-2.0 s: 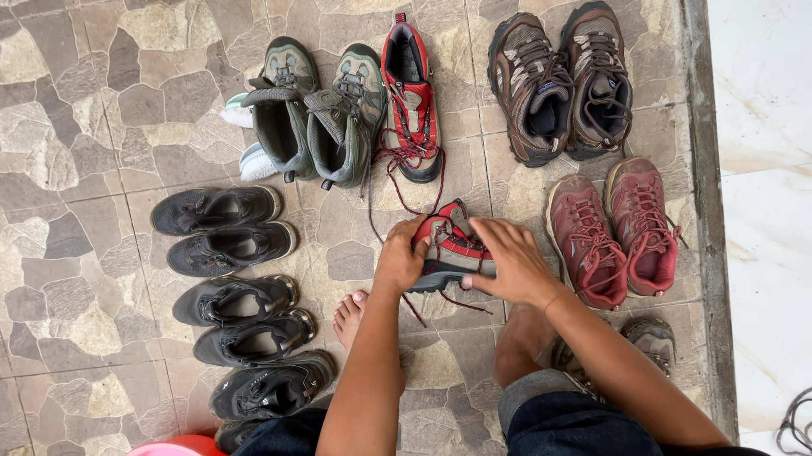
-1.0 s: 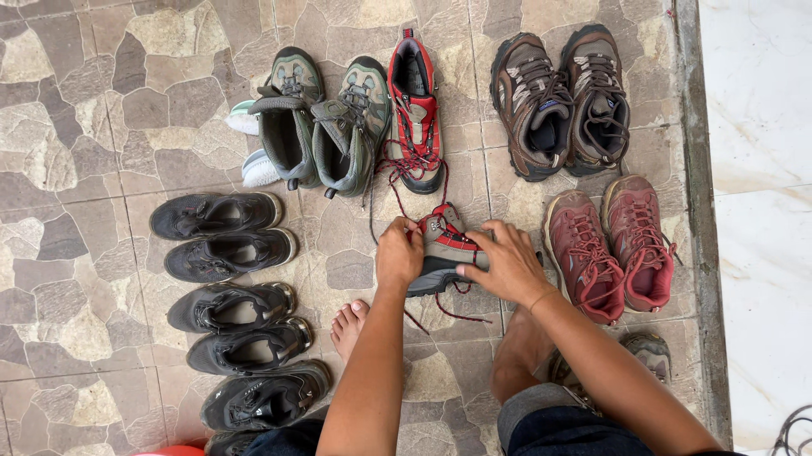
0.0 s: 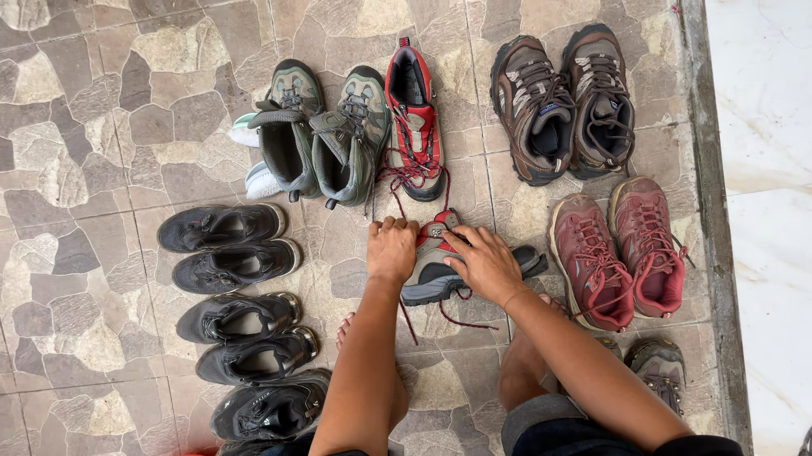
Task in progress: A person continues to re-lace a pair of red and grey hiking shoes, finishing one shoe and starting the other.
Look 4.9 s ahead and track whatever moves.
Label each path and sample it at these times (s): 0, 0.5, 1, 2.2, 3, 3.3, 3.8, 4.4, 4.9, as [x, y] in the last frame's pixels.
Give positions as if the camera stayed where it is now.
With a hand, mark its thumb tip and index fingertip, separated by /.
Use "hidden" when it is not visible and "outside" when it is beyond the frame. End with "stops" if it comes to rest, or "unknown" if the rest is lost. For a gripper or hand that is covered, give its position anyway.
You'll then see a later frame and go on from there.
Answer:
red and grey hiking shoe: [441, 263] [453, 261] [453, 268] [453, 267] [461, 269] stops
dark red shoelace: [452, 318] [472, 244] [466, 252] [464, 247] [484, 244] [491, 241] [495, 243] [502, 220] [562, 230]
left hand: [406, 236]/[416, 236] [437, 275]/[423, 218] [436, 289]/[443, 227] [436, 290]/[442, 226] [435, 292]/[443, 229] [436, 290]/[443, 227] [435, 289]/[442, 228] [435, 291]/[442, 227] [442, 284]/[445, 226]
right hand: [448, 260]/[444, 236] [472, 249]/[469, 236] [463, 252]/[464, 248] [467, 252]/[468, 250] [530, 224]/[528, 225] [497, 248]/[498, 238] [501, 238]/[500, 219] [561, 162]/[566, 140] [498, 306]/[499, 250]

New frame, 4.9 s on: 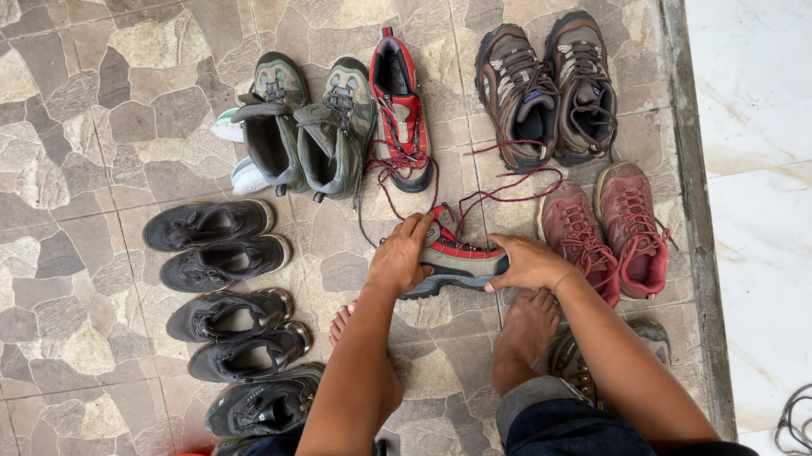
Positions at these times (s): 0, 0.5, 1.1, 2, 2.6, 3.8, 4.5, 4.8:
red and grey hiking shoe: [452, 258] [490, 251] [464, 246] [459, 212] [459, 222] [456, 209] stops
dark red shoelace: [485, 196] [485, 196] [485, 196] [463, 241] [460, 250] [447, 229] [456, 246] [454, 246]
left hand: [431, 272]/[432, 214] [473, 223]/[502, 211] [458, 241]/[457, 248] [458, 246]/[445, 227] [403, 238]/[412, 241] [454, 248]/[456, 239] [449, 245]/[443, 244] [439, 268]/[436, 264]
right hand: [486, 291]/[486, 237] [478, 301]/[515, 246] [449, 295]/[480, 258] [476, 256]/[475, 250] [503, 310]/[477, 287] [466, 252]/[461, 243] [459, 253]/[473, 219] [459, 254]/[471, 220]

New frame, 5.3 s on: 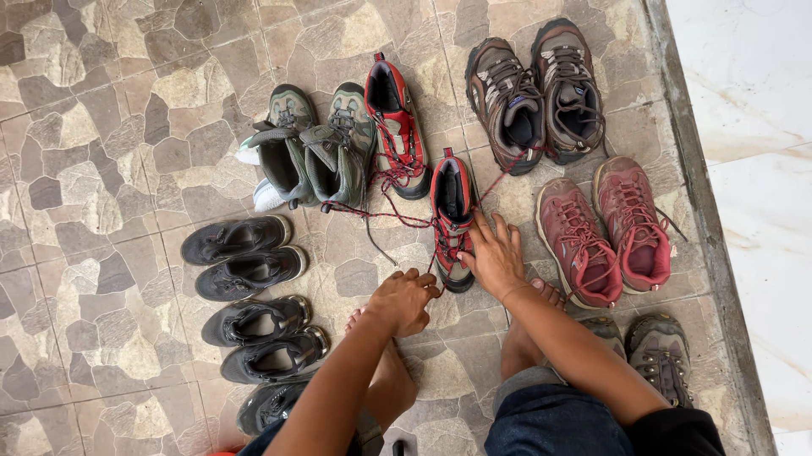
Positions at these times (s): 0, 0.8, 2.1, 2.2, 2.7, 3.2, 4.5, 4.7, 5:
dark red shoelace: [447, 246] [405, 217] stops
left hand: [423, 313]/[436, 297] [470, 229]/[437, 214] [464, 216]/[443, 221] [466, 224]/[446, 224] [460, 231]/[460, 222] [461, 267]/[467, 226] [451, 249]/[458, 212] [450, 264]/[453, 223] [458, 253]/[457, 216]
right hand: [459, 256]/[470, 232] [459, 198]/[465, 188] [472, 204]/[473, 193] [472, 205]/[473, 193] [474, 208]/[478, 195] stops

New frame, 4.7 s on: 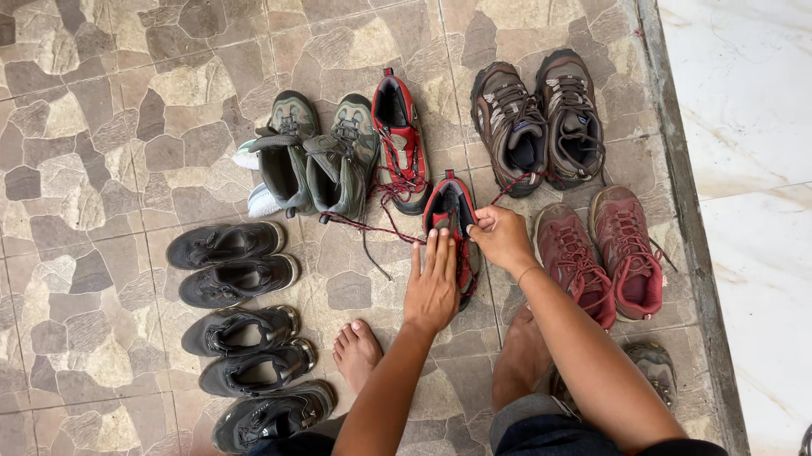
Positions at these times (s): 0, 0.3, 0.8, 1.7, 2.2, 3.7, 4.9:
dark red shoelace: [406, 237] [406, 237] [406, 237] [455, 267] [458, 271] [454, 279] [449, 259]
left hand: [445, 283]/[451, 242] [454, 271]/[455, 235] [462, 248]/[458, 219] [451, 278]/[453, 272] [465, 277]/[461, 280] [467, 312]/[468, 306] [448, 266]/[436, 250]
right hand: [470, 230]/[472, 216] [473, 230]/[473, 216] [474, 230]/[473, 217] [464, 274]/[463, 271] [469, 306]/[466, 305] [461, 269]/[458, 274] [463, 258]/[459, 246]

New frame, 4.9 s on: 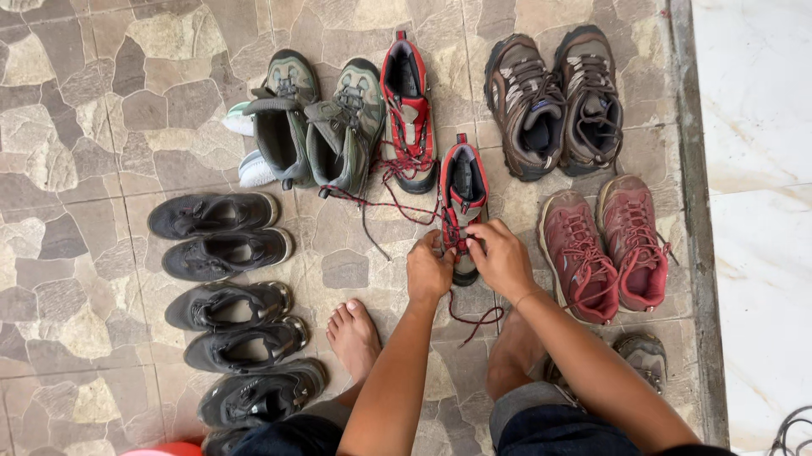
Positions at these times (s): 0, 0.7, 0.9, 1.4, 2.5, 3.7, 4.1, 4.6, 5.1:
left hand: [452, 250]/[440, 233] [450, 228]/[446, 225] [450, 228]/[446, 225] [450, 227]/[447, 226] [468, 278]/[444, 236] [466, 280]/[443, 237] [466, 282]/[443, 238] [459, 268]/[442, 247] [385, 221]/[373, 212]
right hand: [469, 242]/[466, 230] [469, 246]/[467, 236] [460, 244]/[457, 240] [463, 261]/[464, 257] [495, 264]/[496, 260] [493, 270]/[497, 267] [464, 255]/[472, 251] [503, 277]/[504, 267] [524, 234]/[521, 231]

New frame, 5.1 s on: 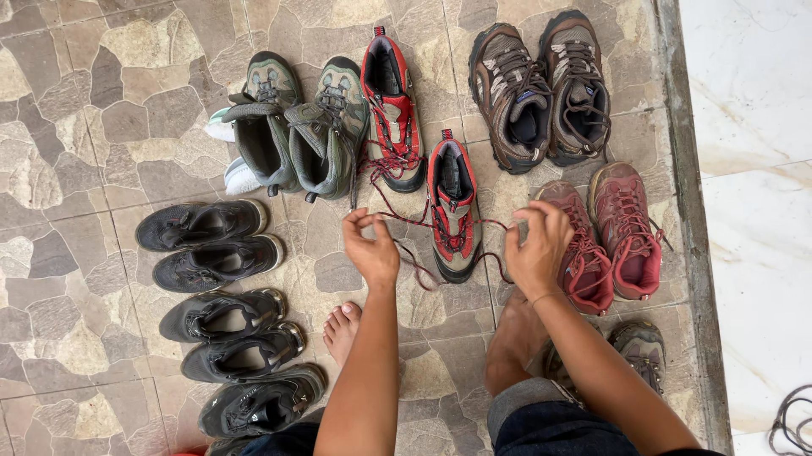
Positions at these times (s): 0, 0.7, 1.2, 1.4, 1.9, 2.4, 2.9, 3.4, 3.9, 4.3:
dark red shoelace: [453, 233] [447, 227] [457, 234] [462, 239] [469, 248] [474, 250] [455, 231] [479, 248] [463, 238] [490, 257]
left hand: [376, 220]/[365, 211] [457, 268]/[443, 246] [462, 273]/[446, 244] [463, 273]/[446, 245] [459, 262]/[447, 247] [463, 274]/[447, 244] stops
right hand: [519, 226]/[515, 223] [451, 243]/[456, 241] [461, 247]/[465, 246] [482, 261]/[484, 251] [478, 287]/[484, 279] [492, 284]/[489, 266] [455, 244]/[460, 242] [499, 284]/[505, 281] [463, 258]/[470, 263] [517, 326]/[521, 329]

